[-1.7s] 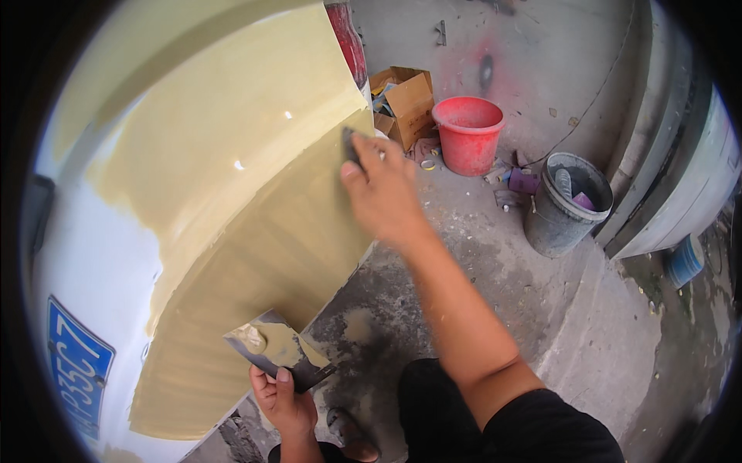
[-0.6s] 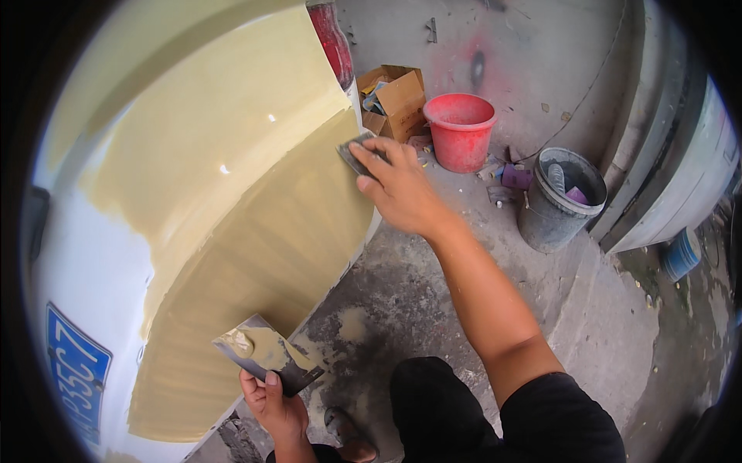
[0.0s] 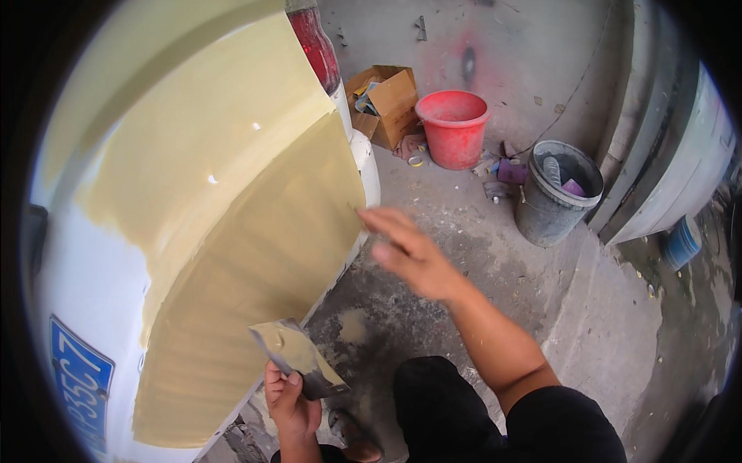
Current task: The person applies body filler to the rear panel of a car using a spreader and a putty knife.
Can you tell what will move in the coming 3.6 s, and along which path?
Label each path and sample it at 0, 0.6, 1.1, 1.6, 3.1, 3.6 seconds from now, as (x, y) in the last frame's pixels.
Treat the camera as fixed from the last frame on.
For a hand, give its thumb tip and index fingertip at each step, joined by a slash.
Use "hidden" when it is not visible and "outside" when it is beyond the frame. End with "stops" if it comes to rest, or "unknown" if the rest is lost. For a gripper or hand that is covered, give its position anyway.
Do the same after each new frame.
metal putty knife loaded with filler: (298, 359) (337, 377) (330, 379) (326, 377) (329, 358) (269, 361)
flat gray filler spreader: (363, 220) (315, 327) (305, 329) (303, 327) (353, 301) (359, 367)
left hand: (295, 377)/(285, 351) (328, 394)/(331, 361) (321, 396)/(323, 364) (317, 394)/(320, 363) (314, 386)/(310, 354) (289, 397)/(258, 360)
right hand: (375, 251)/(358, 219) (352, 171)/(364, 149) (324, 154)/(344, 107) (336, 165)/(351, 117) (369, 317)/(363, 295) (372, 365)/(357, 337)

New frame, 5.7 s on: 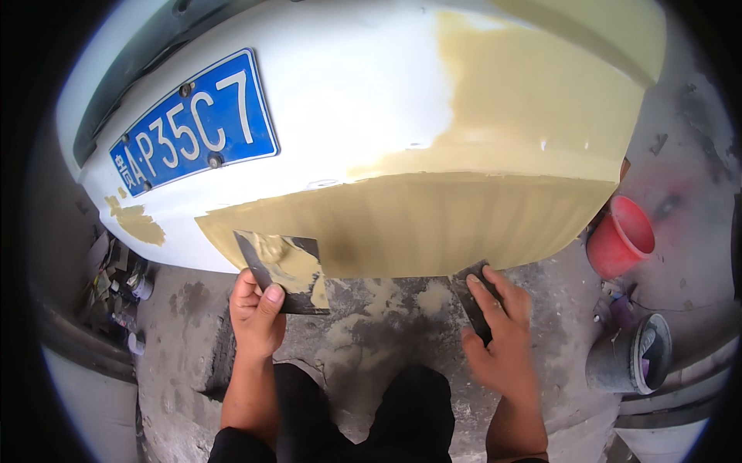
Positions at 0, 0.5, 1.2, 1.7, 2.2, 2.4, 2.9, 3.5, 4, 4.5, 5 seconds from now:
metal putty knife loaded with filler: (285, 272) (282, 274) (221, 353) (218, 345) (217, 341) (218, 343) (221, 347) (220, 249) (203, 289) (201, 289) (180, 321)
flat gray filler spreader: (478, 299) (441, 247) (380, 194) (387, 199) (418, 191) (412, 204) (410, 189) (215, 272) (395, 196) (296, 233) (232, 307)
left hand: (274, 291)/(272, 268) (258, 278)/(268, 267) (204, 349)/(213, 343) (202, 341)/(211, 331) (201, 336)/(209, 331) (202, 338)/(211, 334) (204, 341)/(214, 337) (202, 261)/(217, 246) (188, 294)/(197, 277) (182, 287)/(208, 276) (162, 307)/(202, 312)
right hand: (474, 329)/(471, 281) (436, 300)/(442, 228) (349, 235)/(360, 183) (361, 246)/(363, 186) (398, 236)/(395, 178) (396, 252)/(391, 191) (393, 237)/(391, 177) (190, 341)/(198, 248) (368, 238)/(386, 177) (262, 266)/(304, 211) (332, 241)/(389, 188)

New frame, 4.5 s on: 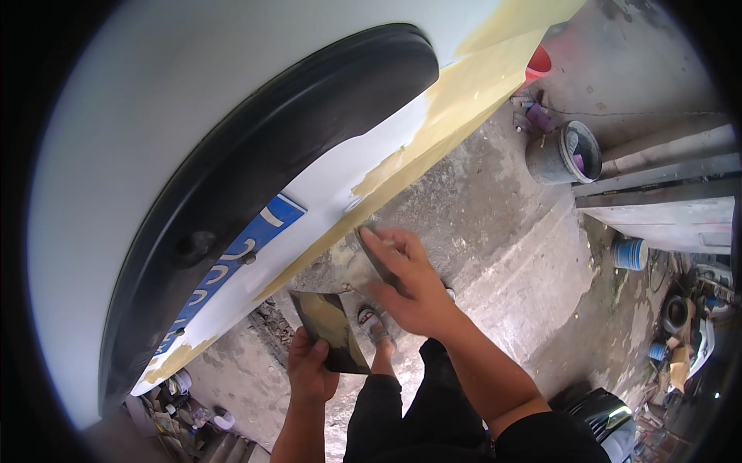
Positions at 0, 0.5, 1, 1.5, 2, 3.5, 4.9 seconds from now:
metal putty knife loaded with filler: (330, 331) (347, 358) (344, 363) (341, 365) (343, 361) (359, 341) (357, 331)
flat gray filler spreader: (377, 253) (360, 317) (350, 325) (347, 328) (352, 322) (426, 158) (412, 186)
left hand: (323, 344)/(319, 320) (336, 366)/(343, 339) (332, 372)/(337, 346) (330, 374)/(335, 349) (332, 368)/(337, 343) (349, 353)/(352, 327) (349, 343)/(344, 315)
right hand: (378, 285)/(367, 238) (372, 231)/(384, 174) (372, 252)/(352, 203) (378, 235)/(372, 184) (387, 222)/(379, 176) (427, 187)/(416, 159) (409, 213)/(397, 187)

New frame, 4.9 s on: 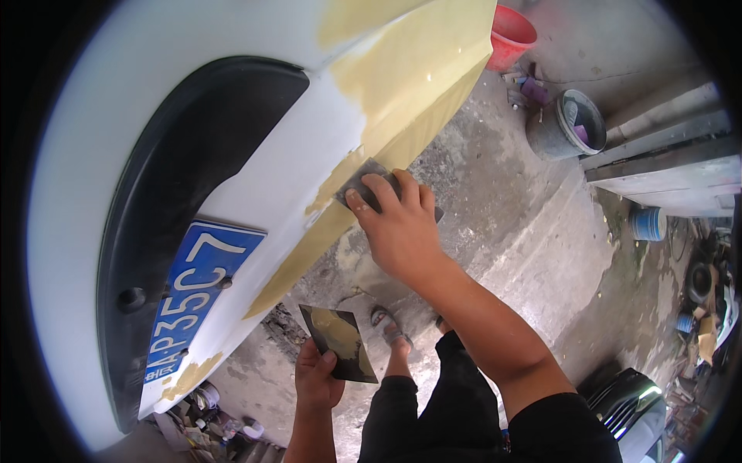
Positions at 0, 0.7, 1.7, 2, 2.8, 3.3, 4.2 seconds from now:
metal putty knife loaded with filler: (339, 343) (321, 295) (381, 315) (373, 316) (374, 312) (373, 307) (348, 292)
flat gray filler spreader: (372, 191) (416, 243) (387, 100) (363, 88) (376, 127) (382, 149) (403, 183)
left hand: (332, 355)/(325, 328) (319, 320)/(300, 288) (387, 335)/(362, 311) (380, 334)/(356, 311) (380, 333)/(357, 308) (379, 327)/(357, 302) (355, 315)/(327, 285)
right hand: (374, 219)/(356, 195) (413, 274)/(404, 241) (391, 146)/(379, 107) (365, 129)/(347, 96) (380, 159)/(362, 132) (388, 178)/(371, 154) (406, 213)/(389, 188)

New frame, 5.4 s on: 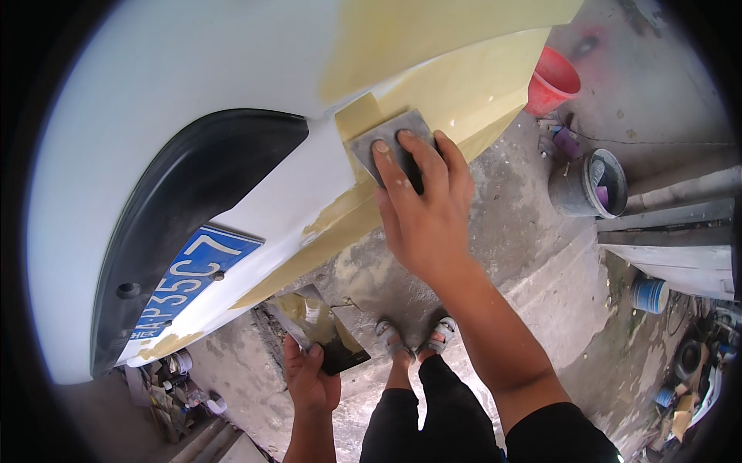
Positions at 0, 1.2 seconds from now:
flat gray filler spreader: (395, 149) (388, 122)
right hand: (393, 195)/(384, 158) (380, 170)/(374, 122)

